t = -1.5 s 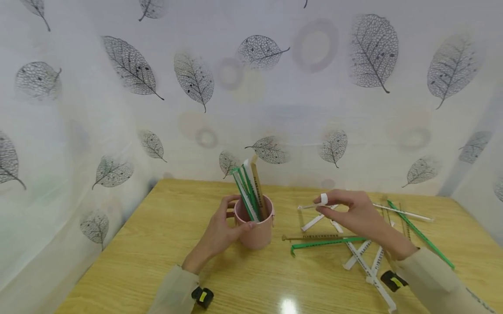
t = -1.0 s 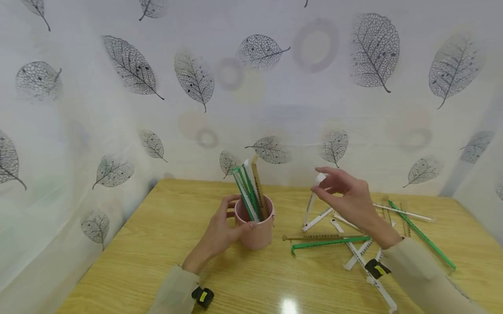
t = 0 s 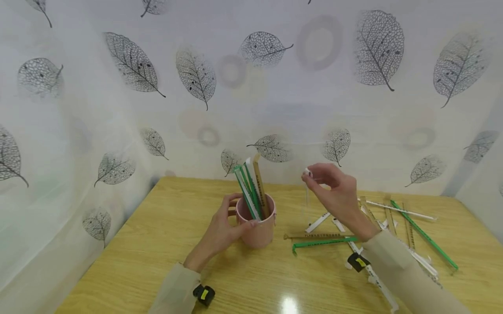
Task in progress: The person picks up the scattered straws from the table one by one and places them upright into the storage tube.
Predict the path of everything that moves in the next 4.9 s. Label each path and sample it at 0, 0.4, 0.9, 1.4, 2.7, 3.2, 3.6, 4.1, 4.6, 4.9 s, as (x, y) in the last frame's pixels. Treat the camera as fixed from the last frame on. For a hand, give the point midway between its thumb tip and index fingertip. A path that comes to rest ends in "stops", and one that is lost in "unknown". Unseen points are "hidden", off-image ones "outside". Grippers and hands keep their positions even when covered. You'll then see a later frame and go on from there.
white paper-wrapped straw: (306, 191) (303, 184) (276, 167) (270, 181) (268, 196) (261, 189) stops
green wrapped straw: (331, 242) (331, 242) (331, 242) (331, 242) (331, 242) (331, 242) (331, 242) (305, 245) (303, 225) (325, 206)
right hand: (307, 175) (303, 152) (276, 129) (269, 149) (267, 175) (294, 205) (302, 241) (299, 248) (301, 224) (309, 201)

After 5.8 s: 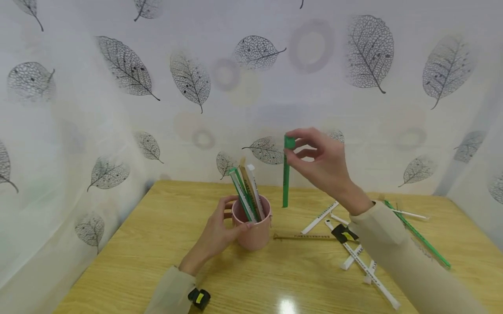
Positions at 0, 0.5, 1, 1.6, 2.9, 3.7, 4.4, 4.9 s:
green wrapped straw: (286, 173) (265, 179) (264, 190) (265, 197) (261, 190) stops
brown paper-wrapped straw: (369, 220) (369, 220) (369, 220) (369, 220) (376, 232) (374, 225) (358, 203) (328, 189)
right hand: (287, 147) (265, 155) (262, 171) (262, 183) (358, 205) (360, 196) (349, 172) (329, 160)

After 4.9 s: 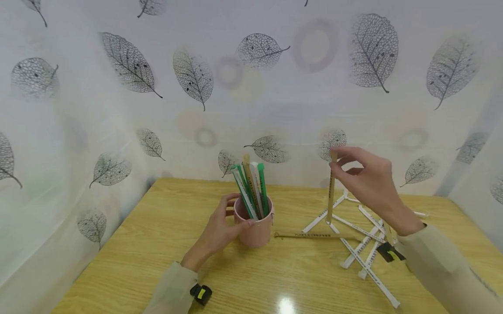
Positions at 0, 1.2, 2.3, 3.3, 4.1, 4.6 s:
brown paper-wrapped straw: (332, 188) (273, 176) (268, 196) hidden hidden hidden
brown paper-wrapped straw: (315, 235) (315, 235) (315, 235) (291, 233) (286, 234) (305, 210)
right hand: (332, 160) (273, 150) (267, 180) (289, 232) (294, 235) (302, 211)

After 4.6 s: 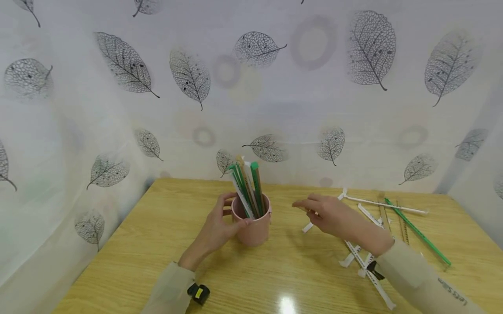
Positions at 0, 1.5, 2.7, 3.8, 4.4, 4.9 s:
brown paper-wrapped straw: (303, 209) (272, 168) (263, 187) stops
right hand: (300, 210) (273, 140) (260, 169) (296, 186) (333, 222) (332, 212)

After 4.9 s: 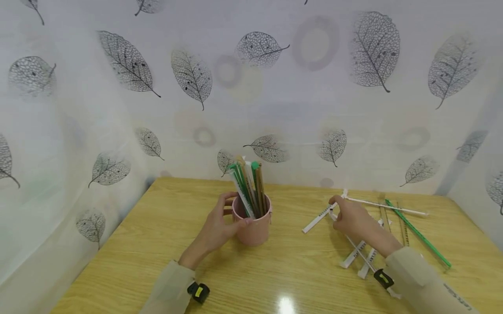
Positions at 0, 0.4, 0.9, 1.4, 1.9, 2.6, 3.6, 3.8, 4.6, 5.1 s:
white paper-wrapped straw: (363, 256) (352, 227) (325, 200) (298, 180) (276, 168) (265, 185) (264, 194) (263, 190) stops
white paper-wrapped straw: hidden (358, 229) (358, 229) (358, 229) (358, 229) (358, 229) (358, 229) (358, 229) (339, 219) (341, 216)
right hand: (333, 214) (330, 189) (318, 163) (303, 144) (287, 138) (267, 162) (263, 182) (268, 180) (338, 222) (335, 216)

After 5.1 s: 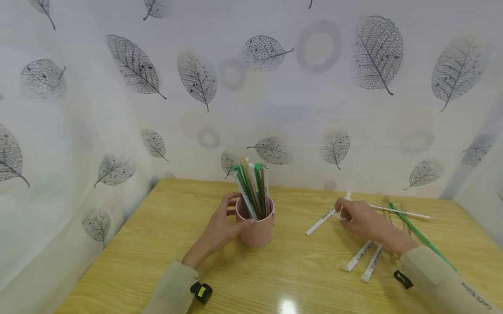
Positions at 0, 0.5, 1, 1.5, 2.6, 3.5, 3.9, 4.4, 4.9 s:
white paper-wrapped straw: (345, 217) (358, 226) (347, 209) (336, 188) (339, 194) (279, 166) (269, 181) (267, 193) (265, 190)
right hand: (339, 218) (336, 182) (340, 170) (343, 160) (343, 171) (283, 131) (268, 154) (266, 181) (302, 196)

